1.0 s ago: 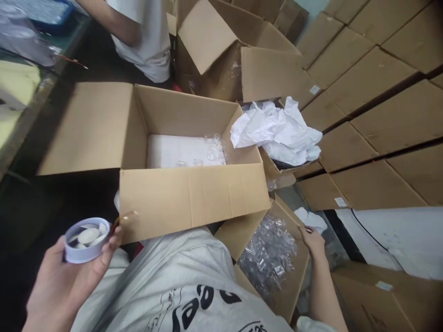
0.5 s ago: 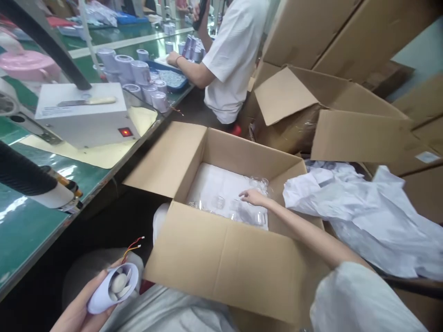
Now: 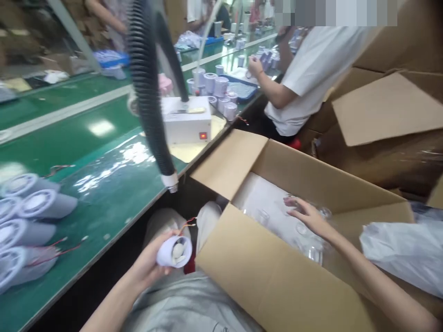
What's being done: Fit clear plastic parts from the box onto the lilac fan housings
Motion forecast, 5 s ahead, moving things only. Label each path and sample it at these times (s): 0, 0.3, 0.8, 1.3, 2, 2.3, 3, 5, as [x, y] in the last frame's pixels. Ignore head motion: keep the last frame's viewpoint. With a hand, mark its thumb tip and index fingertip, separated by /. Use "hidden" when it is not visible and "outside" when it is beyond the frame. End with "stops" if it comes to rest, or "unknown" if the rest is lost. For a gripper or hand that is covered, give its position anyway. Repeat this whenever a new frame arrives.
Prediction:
lilac fan housing: [176, 258] [176, 262] [166, 270] [168, 272] [163, 288] [163, 288] [168, 288] [158, 257]
clear plastic sleeve: [293, 205] [202, 240] [182, 267] [184, 269] [180, 283] [181, 283] [193, 278] hidden
right hand: [283, 211]/[279, 207] [219, 255]/[196, 239] [176, 256]/[189, 268] [182, 296]/[176, 267] [174, 298]/[178, 262] [173, 282]/[179, 261] [189, 245]/[174, 293] [294, 211]/[299, 216]

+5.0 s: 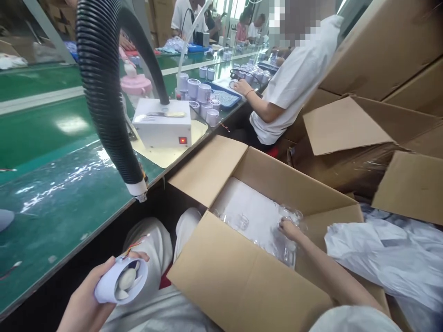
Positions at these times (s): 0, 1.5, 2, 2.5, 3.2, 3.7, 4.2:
lilac fan housing: [122, 280] [150, 269] [151, 286] [150, 290] [151, 301] [154, 300] [149, 300]
clear plastic sleeve: [287, 221] [197, 242] [203, 251] [203, 252] [206, 260] stops
left hand: [124, 254]/[137, 253] [110, 318]/[129, 259] outside/[120, 280] outside/[121, 283] outside/[109, 308] outside/[119, 308] outside/[113, 297]
right hand: [272, 217]/[276, 221] [130, 320]/[124, 290] outside/[129, 290] outside/[132, 293] [125, 305]/[142, 296] [149, 274]/outside outside/[113, 310]

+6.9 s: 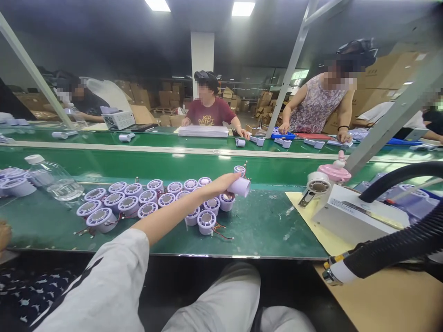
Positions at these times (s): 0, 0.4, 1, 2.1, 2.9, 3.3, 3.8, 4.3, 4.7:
lilac fan housing: [239, 186] [270, 292] [296, 331] outside [331, 293] [326, 299] outside outside outside
clear plastic sleeve: hidden outside outside outside [344, 310] [341, 319] outside outside outside
left hand: [241, 174]/[241, 186] [272, 263]/[278, 287] outside/[302, 322] outside/[312, 329] [325, 289]/[321, 268] [318, 294]/[309, 272] [325, 327]/[314, 295] outside/[307, 304] outside/[320, 322]

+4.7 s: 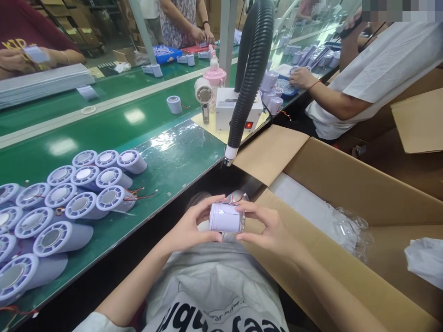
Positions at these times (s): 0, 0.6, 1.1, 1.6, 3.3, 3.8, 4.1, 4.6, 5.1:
lilac fan housing: [225, 219] [223, 232] [223, 236] [221, 239] [118, 120] [132, 117] stops
lilac fan housing: [132, 161] [132, 161] [132, 161] [132, 161] [132, 161] [128, 162] [132, 149] [205, 213] [210, 218]
clear plastic sleeve: [240, 220] [240, 231] [240, 236] [240, 239] [120, 122] [133, 119] stops
clear plastic sleeve: hidden hidden hidden hidden hidden hidden hidden [236, 203] [228, 217]
left hand: [223, 242]/[224, 197] [220, 257]/[227, 210] [219, 261]/[228, 215] [218, 265]/[227, 218] [134, 115]/[130, 114] [141, 163]/[130, 157] [137, 162]/[137, 146] [204, 195]/[213, 198] [222, 233]/[219, 203]
right hand: [236, 238]/[234, 211] [240, 238]/[234, 216] [241, 223]/[236, 224] [237, 212]/[230, 237] unknown

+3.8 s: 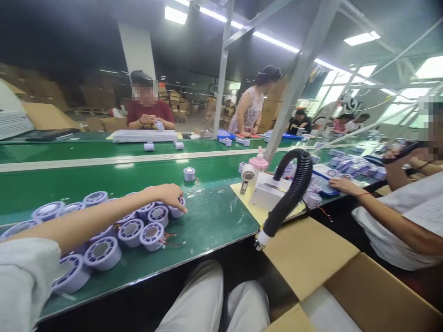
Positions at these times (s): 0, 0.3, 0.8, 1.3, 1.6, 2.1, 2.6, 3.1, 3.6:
lilac fan housing: [176, 206] [186, 198] [225, 296] [230, 308] [236, 319] [237, 327] [238, 330] outside outside
clear plastic sleeve: hidden hidden [260, 301] [249, 320] [255, 326] outside outside outside outside
left hand: [186, 211]/[180, 202] [185, 210]/[190, 197] [231, 273]/[237, 282] outside/[242, 293] outside/[246, 299] outside/[246, 297] outside/[247, 302] outside/[248, 307] outside/[249, 313]

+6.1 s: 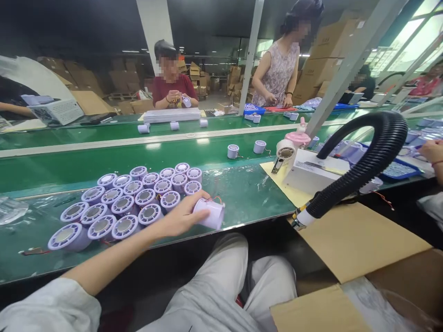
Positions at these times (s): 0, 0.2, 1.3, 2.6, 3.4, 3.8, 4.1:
lilac fan housing: [209, 214] [233, 240] [274, 288] [281, 301] [282, 309] [270, 278] [279, 281]
clear plastic sleeve: hidden hidden [295, 298] [299, 314] [301, 328] outside hidden
left hand: [212, 210]/[216, 209] [235, 219]/[244, 245] [272, 317]/[281, 273] [270, 328]/[289, 276] outside/[288, 281] [264, 298]/[273, 263] [281, 263]/[280, 264]

